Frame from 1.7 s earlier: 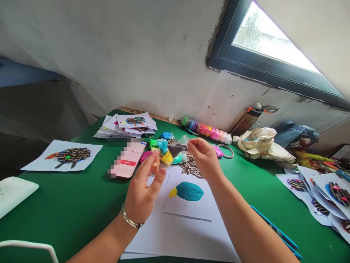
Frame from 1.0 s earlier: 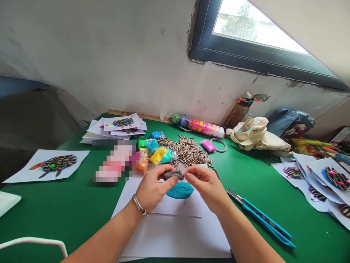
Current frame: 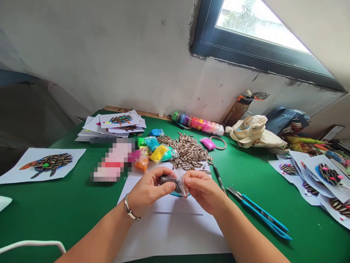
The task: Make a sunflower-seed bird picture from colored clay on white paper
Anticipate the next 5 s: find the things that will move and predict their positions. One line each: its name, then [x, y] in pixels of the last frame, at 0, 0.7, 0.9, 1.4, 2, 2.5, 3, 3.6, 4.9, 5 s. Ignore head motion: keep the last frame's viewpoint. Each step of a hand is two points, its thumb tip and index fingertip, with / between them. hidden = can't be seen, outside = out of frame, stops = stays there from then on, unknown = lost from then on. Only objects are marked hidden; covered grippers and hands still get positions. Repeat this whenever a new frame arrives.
left hand: [178, 185]/[176, 179] [178, 185]/[175, 178] [180, 185]/[177, 179] [178, 182]/[173, 174] [177, 181]/[173, 174] [179, 180]/[175, 176] [179, 181]/[175, 176] [180, 181]/[175, 177] [178, 177]/[173, 175] [178, 177]/[173, 175]
right hand: [185, 180]/[186, 189] [181, 187]/[186, 191] [184, 184]/[184, 181] [182, 183]/[177, 177] [181, 185]/[176, 183] [182, 183]/[179, 185] [184, 183]/[180, 185] [184, 182]/[179, 185] [187, 173]/[185, 174] [186, 173]/[184, 175]

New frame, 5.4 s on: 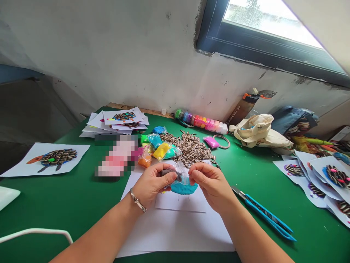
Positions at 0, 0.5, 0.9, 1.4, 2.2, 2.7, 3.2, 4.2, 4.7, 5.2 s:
small plastic bag of dark gray clay: [174, 175] [165, 167] [161, 163] [162, 164] [162, 163] [164, 178] [169, 178] [168, 175] [167, 173] [167, 170]
left hand: [180, 173]/[174, 170] [176, 168]/[170, 164] [171, 164]/[165, 159] [168, 165]/[164, 157] [166, 166]/[164, 150] [166, 166]/[167, 152] [169, 178]/[171, 171] [166, 167]/[168, 166] [164, 169]/[169, 166] [165, 169]/[169, 171]
right hand: [192, 172]/[190, 175] [197, 163]/[196, 172] [192, 172]/[192, 169] [190, 172]/[193, 178] [190, 170]/[192, 177] [186, 173]/[186, 173] [190, 168]/[190, 172] [189, 168]/[192, 180] [177, 185]/[174, 191] [167, 180]/[165, 187]

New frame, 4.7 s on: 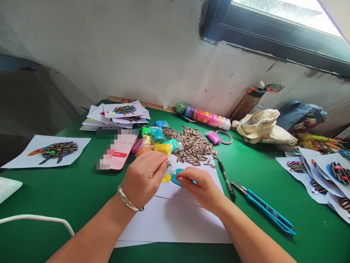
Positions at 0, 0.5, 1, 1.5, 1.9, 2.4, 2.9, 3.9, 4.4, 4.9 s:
left hand: [165, 163]/[170, 161] [167, 163]/[170, 165] [166, 161]/[169, 167] [165, 160]/[168, 166] [166, 160]/[168, 168] [165, 159]/[168, 167] [165, 159]/[168, 166] [168, 165]/[173, 159] [180, 175]/[179, 162] [179, 170]/[179, 162]
right hand: [179, 179]/[176, 185] [168, 174]/[166, 180] [168, 175]/[164, 175] [179, 179]/[167, 179] [180, 180]/[168, 179] [181, 181]/[168, 180] [180, 179]/[168, 179] [184, 169]/[179, 162] [190, 165]/[188, 167] [191, 168]/[189, 168]

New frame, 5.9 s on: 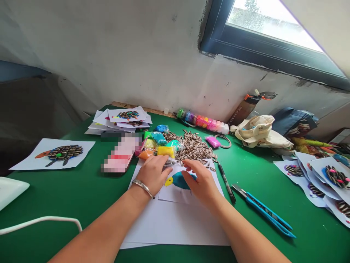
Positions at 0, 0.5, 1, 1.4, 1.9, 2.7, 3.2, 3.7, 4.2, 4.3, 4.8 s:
small plastic bag of magenta clay: [140, 149] [143, 149] [146, 149] [149, 148] [161, 158] [165, 161] [182, 153] [167, 128] [186, 165] [184, 170] [182, 174]
left hand: [170, 167]/[170, 157] [153, 149]/[147, 134] [147, 150]/[150, 144] [146, 146]/[149, 141] [159, 152]/[160, 149] [166, 154]/[166, 152] [183, 144]/[181, 143] [167, 118]/[163, 118] [193, 157]/[189, 156] [193, 161]/[188, 154] [192, 168]/[192, 169]
right hand: [185, 172]/[182, 164] [185, 162]/[183, 169] [174, 175]/[169, 170] [177, 162]/[173, 158] [194, 191]/[190, 191] [199, 188]/[192, 185] [199, 170]/[192, 172] [199, 168]/[189, 167] [192, 170]/[187, 169] [189, 172]/[185, 173] [193, 171]/[189, 167]

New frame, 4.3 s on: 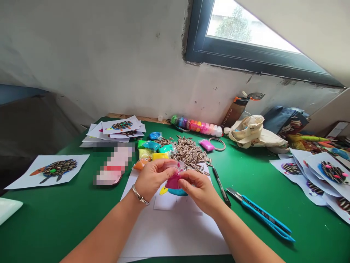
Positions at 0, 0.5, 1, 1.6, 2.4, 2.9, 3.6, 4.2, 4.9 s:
small plastic bag of magenta clay: [174, 178] [173, 181] [175, 188] [175, 193] [176, 197] [176, 197] [172, 195] stops
left hand: [180, 169]/[177, 162] [180, 176]/[182, 176] [182, 180]/[183, 185] [181, 180]/[179, 195] [182, 181]/[182, 194] [181, 181]/[177, 197] [180, 173]/[179, 195] [179, 173]/[179, 195] [181, 176]/[180, 193]
right hand: [179, 180]/[175, 181] [183, 178]/[179, 174] [189, 181]/[181, 174] [189, 184]/[183, 185] [187, 178]/[186, 182] [188, 180]/[182, 182] [185, 188]/[183, 191] [179, 198]/[178, 199] [180, 197]/[185, 193]

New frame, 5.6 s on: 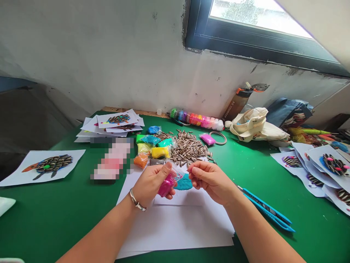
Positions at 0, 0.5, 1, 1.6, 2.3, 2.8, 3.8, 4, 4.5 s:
small plastic bag of magenta clay: [168, 184] [166, 182] [165, 180] [164, 178] [158, 163] stops
tiny pinch of magenta clay: [190, 169] [191, 172] [190, 172] [188, 173] [186, 176] [183, 179] [181, 179] [182, 178] [179, 177]
left hand: [174, 162]/[176, 176] [172, 160]/[174, 174] [171, 159]/[171, 171] [168, 157]/[169, 169] [157, 151]/[161, 158] unknown
right hand: [193, 168]/[190, 172] [192, 169]/[196, 172] [189, 169]/[194, 177] [187, 171]/[188, 179] [185, 175]/[187, 180] [184, 178]/[189, 183] [183, 179]/[179, 179] [182, 179]/[182, 186] [181, 180]/[178, 183]

